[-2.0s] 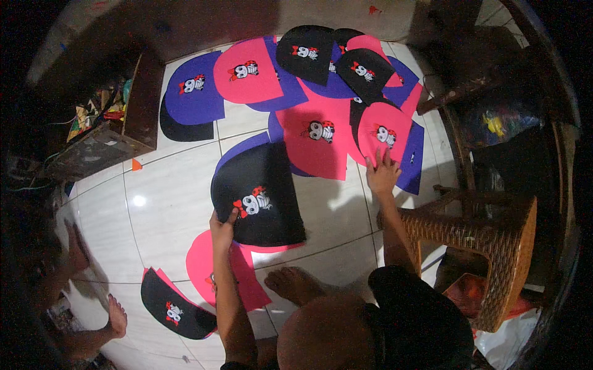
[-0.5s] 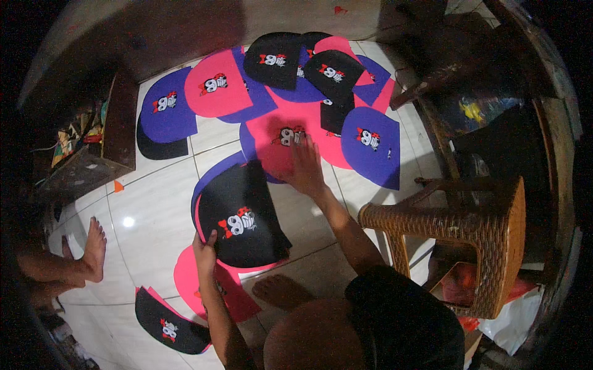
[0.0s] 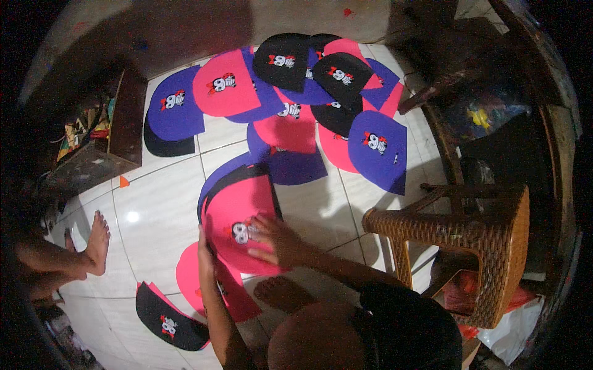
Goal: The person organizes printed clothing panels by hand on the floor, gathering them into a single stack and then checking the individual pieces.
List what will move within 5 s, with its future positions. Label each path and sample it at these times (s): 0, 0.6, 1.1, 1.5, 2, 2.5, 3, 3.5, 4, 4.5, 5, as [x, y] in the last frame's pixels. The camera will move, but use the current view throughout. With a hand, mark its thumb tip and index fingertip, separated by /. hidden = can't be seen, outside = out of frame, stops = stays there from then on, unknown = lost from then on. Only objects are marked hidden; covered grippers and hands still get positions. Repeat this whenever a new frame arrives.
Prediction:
stack of printed fabric panels: [239, 215] [244, 218] [242, 220] [200, 216] [195, 210] [193, 232] [191, 220] [193, 220] [208, 209] [207, 212] [214, 211]
purple printed panel: [376, 146] [328, 164] [216, 229] [161, 215] hidden hidden hidden hidden hidden hidden hidden
pink printed panel: [224, 84] [224, 84] [224, 84] [232, 102] [194, 210] [198, 246] hidden hidden hidden hidden hidden
purple printed panel: [174, 104] [174, 104] [174, 104] [174, 104] [174, 104] [168, 196] [194, 227] hidden hidden hidden hidden
purple printed panel: hidden hidden hidden [219, 98] [219, 98] [219, 98] [208, 114] [186, 228] [200, 214] hidden hidden
pink printed panel: [288, 125] [288, 125] [288, 125] [288, 125] [288, 125] [288, 125] [288, 125] [288, 125] [277, 120] [207, 222] [213, 221]
left hand: [204, 226]/[213, 219] [214, 228]/[219, 228] [218, 228]/[217, 221] [174, 234]/[181, 238] [173, 230]/[174, 229] [157, 239]/[164, 233] [170, 232]/[170, 230] [172, 234]/[171, 229] [185, 220]/[185, 217] [186, 222]/[187, 220] [191, 222]/[190, 216]
right hand: [265, 233]/[260, 212] [304, 197]/[313, 179] [246, 127]/[253, 106] [226, 136]/[226, 120] [178, 140]/[183, 118] [192, 223]/[183, 211] [229, 133]/[224, 115] [253, 152]/[261, 131] [272, 143]/[273, 123] [249, 210]/[247, 188] [327, 144]/[339, 133]

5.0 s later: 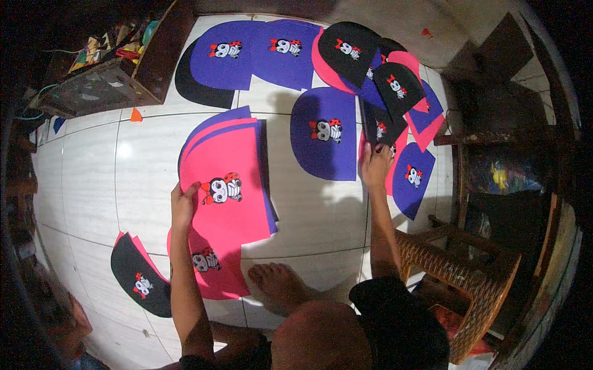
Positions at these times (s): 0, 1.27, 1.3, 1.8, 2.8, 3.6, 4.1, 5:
stack of printed fabric panels: [225, 178] [254, 179] [255, 180] [257, 191] [166, 170] [156, 182] [156, 182] [170, 178]
pink printed panel: [394, 159] [257, 184] [259, 185] [253, 197] hidden hidden hidden hidden
purple printed panel: [413, 178] [413, 178] [413, 178] [392, 164] [159, 183] [150, 193] [150, 193] [166, 187]
purple printed panel: [324, 132] [324, 132] [324, 132] [324, 132] [315, 142] [208, 253] [222, 262] [222, 262]
purple printed panel: [223, 54] [223, 54] [223, 54] [223, 54] [223, 54] [223, 54] [223, 54] [183, 117]
left hand: [197, 183]/[198, 176] [226, 180]/[225, 172] [229, 183]/[225, 172] [228, 188]/[223, 175] [139, 168]/[129, 157] [178, 258]/[173, 252] [182, 254]/[182, 251] [152, 180]/[139, 187]
right hand: [362, 147]/[376, 140] [292, 202]/[300, 179] [305, 192]/[315, 171] [378, 176]/[386, 175] [316, 175]/[323, 156] [224, 286]/[215, 269] [232, 209]/[238, 187] [198, 166]/[193, 163]

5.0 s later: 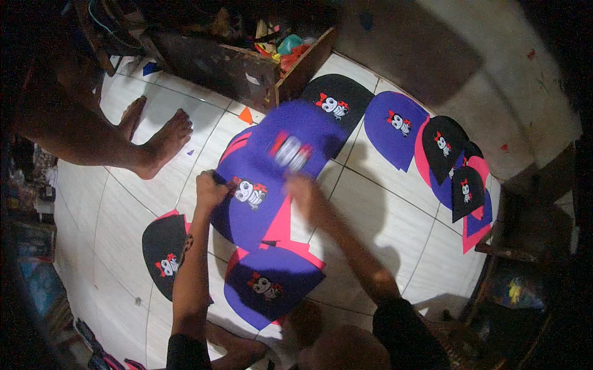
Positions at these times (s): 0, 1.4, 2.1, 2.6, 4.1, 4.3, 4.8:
stack of printed fabric panels: [254, 190] [305, 180] [299, 184] [300, 185] [314, 185] [322, 178] [336, 177]
black printed panel: [336, 105] [312, 180] [305, 187] hidden hidden hidden hidden
purple printed panel: [394, 126] [352, 152] [344, 154] [295, 192] hidden hidden hidden
pink printed panel: hidden hidden [389, 145] [409, 152] [318, 190] hidden hidden
purple printed panel: hidden [416, 120] [416, 120] [416, 120] [349, 138] [329, 175] [344, 175]
black printed panel: [443, 144] [443, 144] [443, 144] [443, 144] [443, 144] [443, 144] [417, 134]
purple printed panel: hidden [451, 187] [451, 187] [451, 187] [451, 187] [451, 187] [434, 185]
left hand: [234, 182]/[217, 180] [267, 182]/[271, 178] [259, 185]/[263, 180] [276, 185]/[269, 178] [290, 173]/[287, 164] [296, 171]/[294, 162] [311, 171]/[306, 163]
right hand: [292, 195]/[287, 190] [341, 179]/[345, 174] [337, 191]/[337, 187] [411, 176]/[398, 159] [333, 181]/[338, 162] [393, 161]/[408, 149] [407, 162]/[410, 154]

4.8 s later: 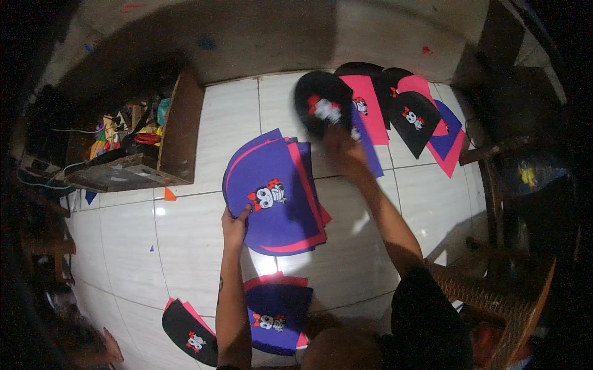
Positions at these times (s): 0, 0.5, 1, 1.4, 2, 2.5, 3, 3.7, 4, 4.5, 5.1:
stack of printed fabric panels: [274, 194] [276, 193] [278, 194] [278, 194] [279, 197] [281, 195] [273, 199] [282, 194] [283, 201] [290, 188] [300, 188]
black printed panel: [323, 106] [270, 194] [271, 203] hidden hidden hidden hidden hidden hidden hidden hidden
purple printed panel: [364, 148] [330, 170] [364, 174] [267, 209] [267, 208] hidden hidden hidden hidden hidden hidden
pink printed panel: [366, 106] [366, 106] [366, 106] [366, 106] [356, 133] [281, 201] [272, 207] hidden hidden hidden hidden
black printed panel: [369, 72] [369, 72] [369, 72] [369, 72] [369, 72] [369, 72] [318, 147] [283, 204] hidden hidden hidden
purple printed panel: hidden hidden hidden hidden [321, 118] [321, 118] [321, 118] [356, 132] [292, 220] [299, 237] [308, 234]
black printed panel: [413, 120] [413, 120] [413, 120] [413, 120] [413, 120] [413, 120] [413, 120] [413, 120] [413, 120] [300, 184] [307, 185]
pink printed panel: [415, 86] [415, 86] [415, 86] [415, 86] [415, 86] [415, 86] [415, 86] [415, 86] [415, 86] [415, 86] [400, 136]
left hand: [249, 204]/[243, 198] [253, 200]/[251, 194] [243, 200]/[247, 198] [233, 199]/[250, 195] [246, 201]/[246, 196] [252, 199]/[254, 195] [239, 205]/[242, 200] [249, 200]/[251, 195] [251, 200]/[247, 193] [258, 188]/[255, 182] [263, 199]/[260, 186]
right hand: [330, 138]/[330, 128] [321, 190]/[325, 170] [358, 204]/[366, 182] [278, 226]/[282, 204] [340, 161]/[349, 154] [349, 127]/[363, 111] [314, 171]/[311, 159] [342, 162]/[347, 145] [357, 153]/[368, 136] [317, 219]/[314, 203] [371, 159]/[386, 142]

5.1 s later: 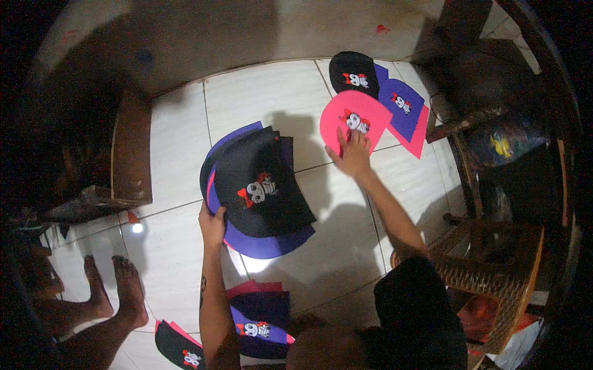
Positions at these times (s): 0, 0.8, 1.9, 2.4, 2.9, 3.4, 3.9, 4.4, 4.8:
stack of printed fabric panels: [257, 191] [260, 191] [262, 187] [263, 186] [260, 173] [251, 182] [267, 179] [281, 173] [280, 174]
black printed panel: [260, 189] hidden hidden hidden [265, 163] [252, 185] [274, 176] hidden hidden
pink printed panel: [354, 122] [259, 191] [263, 195] [263, 197] [264, 250] [257, 306] stops
black printed panel: [354, 76] [354, 76] [354, 76] [354, 76] [354, 76] [354, 76] [359, 97] [292, 172] [286, 176]
left hand: [222, 208]/[216, 195] [229, 197]/[223, 188] [234, 190]/[227, 186] [234, 189]/[230, 183] [238, 181]/[235, 172] [221, 196]/[219, 187] [233, 190]/[231, 178] [248, 182]/[241, 173] [252, 179]/[247, 171]
right hand: [327, 149]/[342, 128] [258, 234]/[258, 205] [277, 234]/[279, 207] [279, 230]/[279, 205] [277, 257]/[279, 250] [268, 257]/[267, 246] [335, 132]/[343, 121] [335, 137]/[344, 132] [371, 124]/[373, 118]

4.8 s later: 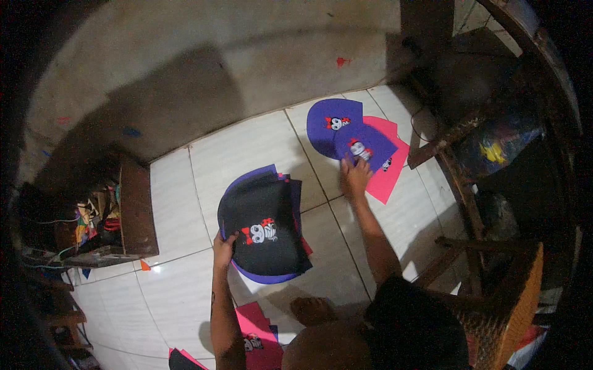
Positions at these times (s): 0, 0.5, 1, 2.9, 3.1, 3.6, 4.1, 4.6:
stack of printed fabric panels: [263, 225] [263, 225] [259, 227] [260, 228] [263, 228] [264, 227] [244, 234] outside
purple printed panel: [362, 148] [256, 225] [251, 226] hidden hidden hidden hidden hidden
purple printed panel: [333, 122] [333, 122] [320, 133] [261, 327] stops
pink printed panel: [386, 166] [386, 166] [386, 166] [255, 231] [258, 231] [255, 238] hidden hidden
pink printed panel: hidden hidden hidden [366, 148] [333, 141] [276, 211] [247, 238] outside
purple printed panel: hidden hidden hidden [316, 137] [299, 137] hidden hidden hidden
left hand: [238, 232]/[235, 225] [233, 232]/[233, 225] [230, 232]/[230, 226] [233, 230]/[232, 223] [234, 233]/[233, 227] [220, 225]/[230, 217] [228, 248]/[220, 230] outside
right hand: [344, 164]/[347, 157] [306, 167]/[318, 154] [314, 159]/[319, 154] [335, 171]/[348, 163] [317, 168]/[336, 147] [268, 239]/[273, 209] [251, 201]/[231, 169] [154, 367]/[147, 357]

